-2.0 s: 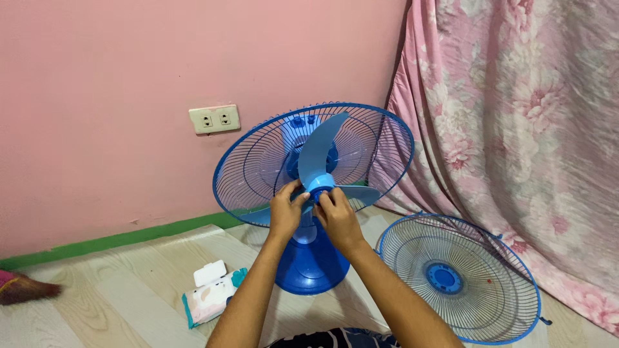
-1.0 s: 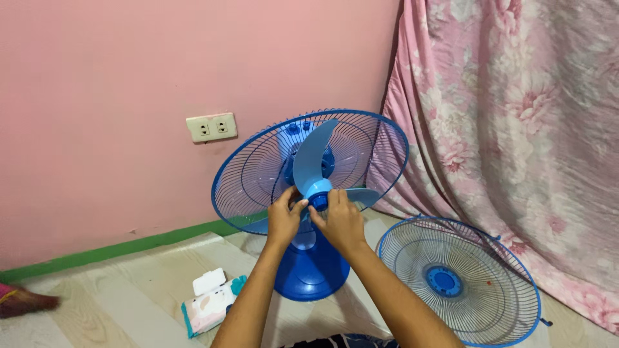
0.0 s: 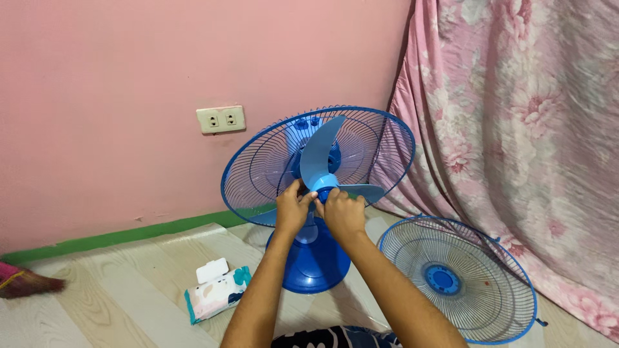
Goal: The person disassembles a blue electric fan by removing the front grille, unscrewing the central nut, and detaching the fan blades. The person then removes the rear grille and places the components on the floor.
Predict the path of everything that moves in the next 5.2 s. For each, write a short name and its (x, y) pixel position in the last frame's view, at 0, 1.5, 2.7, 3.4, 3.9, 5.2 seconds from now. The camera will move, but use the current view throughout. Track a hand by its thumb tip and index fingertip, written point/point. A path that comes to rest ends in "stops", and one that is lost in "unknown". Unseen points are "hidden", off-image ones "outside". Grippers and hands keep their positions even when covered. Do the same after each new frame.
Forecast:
right hand: (316, 202)/(337, 200) (316, 196)/(335, 206) (324, 212)/(317, 194) (319, 207)/(325, 195) (327, 209)/(321, 192) (325, 207)/(319, 190)

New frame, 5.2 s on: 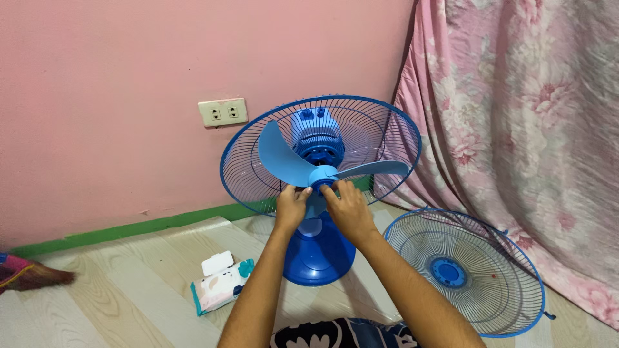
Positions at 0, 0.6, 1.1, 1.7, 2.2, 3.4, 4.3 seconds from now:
blue electric fan body with rear grille: (319, 152) (319, 152) (319, 152) (319, 152) (322, 162) (326, 180) (328, 191)
left hand: (309, 189)/(306, 183) (310, 189)/(307, 183) (310, 193)/(306, 187) (299, 228)/(297, 221) (300, 236)/(293, 228) (313, 226)/(312, 221) (323, 246)/(316, 231)
right hand: (329, 202)/(323, 184) (328, 202)/(325, 185) (330, 210)/(339, 194) (339, 247)/(342, 240) (327, 244)/(337, 224) (314, 232)/(317, 218) (312, 252)/(317, 235)

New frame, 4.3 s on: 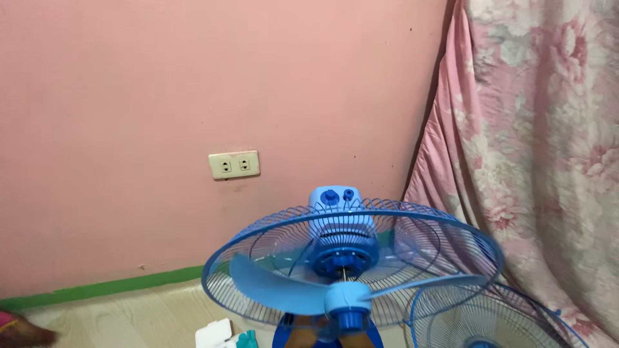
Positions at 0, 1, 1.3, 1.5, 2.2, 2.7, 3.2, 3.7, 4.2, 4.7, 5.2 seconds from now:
dark blue blade nut: (349, 319) (349, 319) (351, 313) (350, 308) (349, 306) (352, 306) (352, 309) (354, 323) (352, 317) stops
left hand: (334, 313)/(327, 293) (316, 300)/(309, 299) (315, 295)/(303, 285) (319, 292)/(311, 284) (325, 291)/(320, 284) (325, 289)/(321, 282) stops
right hand: (322, 320)/(328, 298) (328, 305)/(343, 291) (336, 292)/(343, 295) (340, 290)/(345, 290) (343, 289)/(349, 290) (344, 287)/(349, 289) (344, 286)/(351, 286) (342, 289)/(362, 285) (348, 287)/(359, 288) stops

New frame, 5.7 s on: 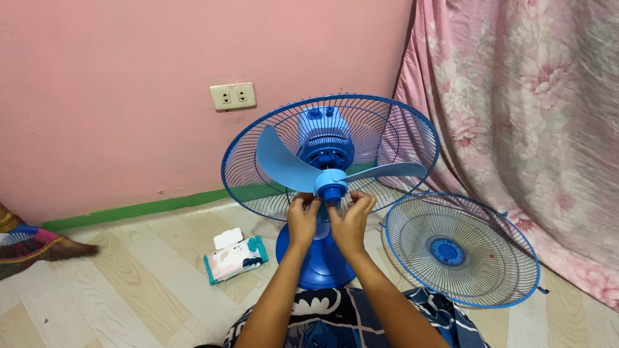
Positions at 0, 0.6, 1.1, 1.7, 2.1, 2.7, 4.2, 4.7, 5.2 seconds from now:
right hand: (329, 202)/(351, 194) (320, 200)/(339, 190) (324, 192)/(342, 195) (325, 203)/(338, 189) (325, 197)/(341, 194) (339, 195)/(343, 202) (324, 199)/(344, 192) (331, 193)/(345, 205) (333, 193)/(345, 208)

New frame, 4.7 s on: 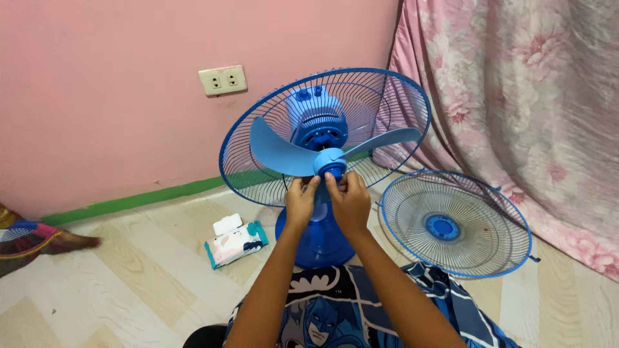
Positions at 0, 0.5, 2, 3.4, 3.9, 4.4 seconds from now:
right hand: (327, 175)/(342, 186) (329, 175)/(342, 189) (328, 175)/(346, 171) (324, 178)/(344, 172) (332, 171)/(344, 178) (331, 184)/(328, 168)

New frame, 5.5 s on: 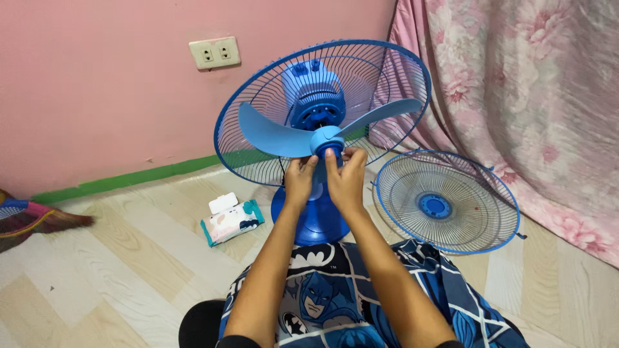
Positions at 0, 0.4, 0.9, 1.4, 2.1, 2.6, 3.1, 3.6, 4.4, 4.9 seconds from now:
dark blue blade nut: (331, 151) (330, 151) (331, 151) (327, 152) (327, 152) (328, 152) (328, 151) (328, 153) (350, 165) (405, 173)
left hand: (315, 157)/(311, 149) (315, 158)/(312, 152) (315, 158)/(314, 154) (312, 157)/(312, 152) (313, 157)/(312, 150) (312, 157)/(312, 150) (313, 155)/(312, 148) (312, 155)/(313, 148) (327, 169)/(333, 172) (389, 168)/(392, 168)
right hand: (327, 151)/(345, 150) (322, 164)/(339, 146) (327, 154)/(337, 161) (316, 164)/(344, 150) (322, 158)/(335, 164) (316, 161)/(342, 153) (321, 158)/(337, 160) (315, 156)/(332, 167) (341, 170)/(351, 173) (397, 182)/(404, 177)

